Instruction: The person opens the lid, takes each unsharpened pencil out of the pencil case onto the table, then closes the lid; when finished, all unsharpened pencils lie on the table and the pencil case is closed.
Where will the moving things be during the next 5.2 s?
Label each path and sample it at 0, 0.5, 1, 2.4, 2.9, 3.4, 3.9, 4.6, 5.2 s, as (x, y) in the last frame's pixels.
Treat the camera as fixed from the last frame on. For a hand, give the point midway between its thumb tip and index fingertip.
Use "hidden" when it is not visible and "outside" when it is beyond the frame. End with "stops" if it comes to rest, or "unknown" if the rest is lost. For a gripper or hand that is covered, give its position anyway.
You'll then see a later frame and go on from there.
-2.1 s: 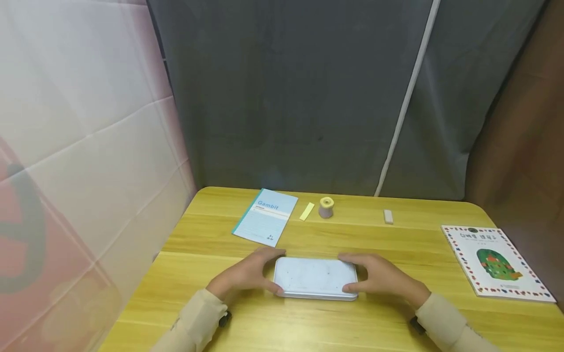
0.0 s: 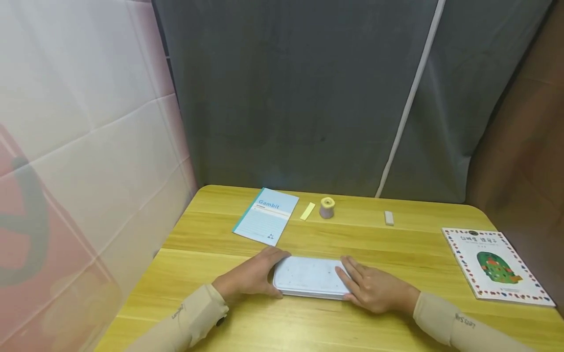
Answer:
light blue pencil case: (315, 277) (315, 276) (316, 262) stops
green pencil: hidden hidden (315, 266) (315, 266) (315, 266) (314, 267) (314, 266) (316, 265) (337, 264)
left hand: (275, 273) (274, 270) (267, 262) (273, 271) stops
right hand: (328, 281) (331, 262) (332, 233) (342, 246) (332, 273) (332, 273) (332, 273) (334, 273) (357, 265)

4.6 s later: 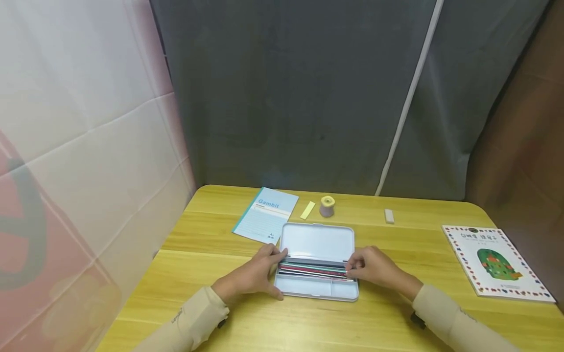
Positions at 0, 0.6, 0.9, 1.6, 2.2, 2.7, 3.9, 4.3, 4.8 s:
green pencil: (317, 264) (338, 263) (366, 257) (389, 257) (388, 262) stops
right hand: (335, 272) (358, 263) (386, 260) (409, 259) (406, 260) (402, 264) (337, 269) stops

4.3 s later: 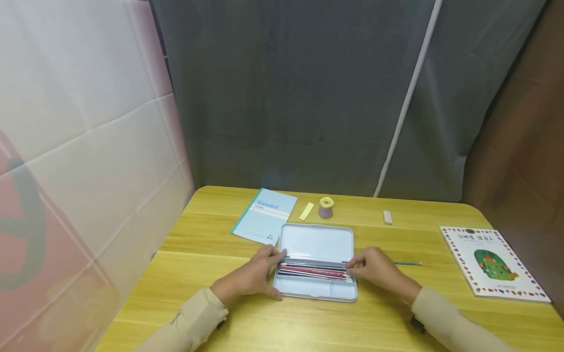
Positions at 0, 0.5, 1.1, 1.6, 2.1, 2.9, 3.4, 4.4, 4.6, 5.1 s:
black pencil: (315, 267) (314, 268) (320, 266) (344, 271) (379, 272) (391, 276) stops
right hand: (333, 269) (333, 269) (339, 269) (365, 272) (399, 273) (412, 275) (407, 280) (346, 269) (339, 269) (334, 273)

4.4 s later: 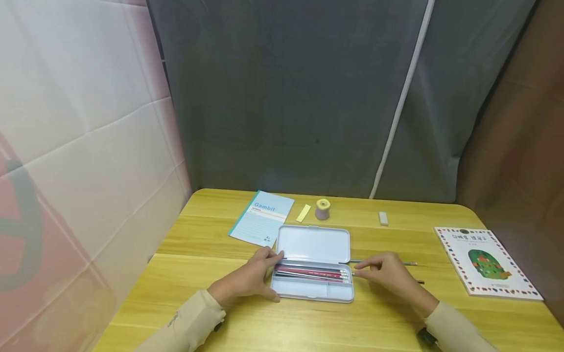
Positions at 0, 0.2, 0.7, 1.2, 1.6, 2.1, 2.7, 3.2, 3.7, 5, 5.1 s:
dark blue striped pencil: hidden hidden hidden hidden hidden (311, 270) (313, 270) (330, 269) (365, 276) (390, 284) (391, 283)
right hand: (342, 269) (336, 270) (331, 274) (330, 274) (330, 274) (331, 274) (332, 274) (351, 272) (384, 280) (413, 288) (411, 287)

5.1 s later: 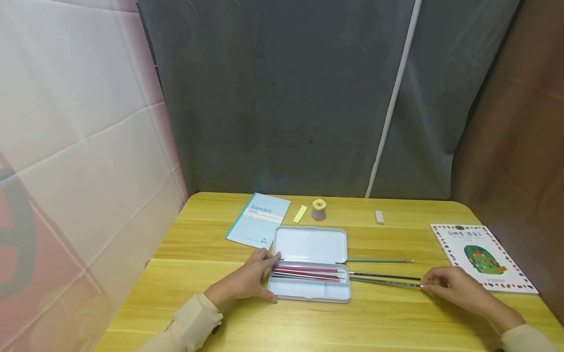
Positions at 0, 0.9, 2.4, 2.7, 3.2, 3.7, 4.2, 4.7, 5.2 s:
red striped pencil: (308, 269) (308, 269) (308, 269) (309, 271) (309, 270) (316, 269) (342, 272) (368, 279) (384, 283)
right hand: (408, 285) (375, 269) (326, 274) (327, 274) (328, 274) (336, 271) (363, 273) (388, 280) (404, 286)

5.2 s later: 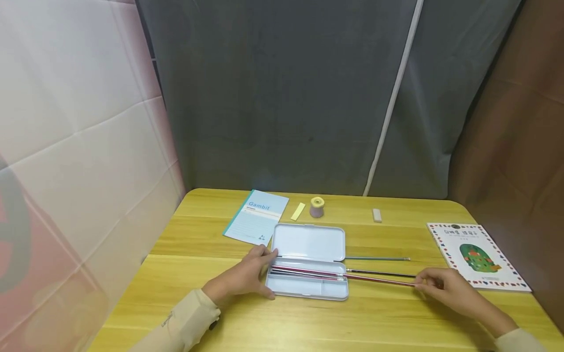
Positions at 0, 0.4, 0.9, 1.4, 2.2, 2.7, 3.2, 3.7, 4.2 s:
right hand: (401, 284) (408, 286) (403, 287) (401, 290) (348, 266) (331, 267) (326, 273) stops

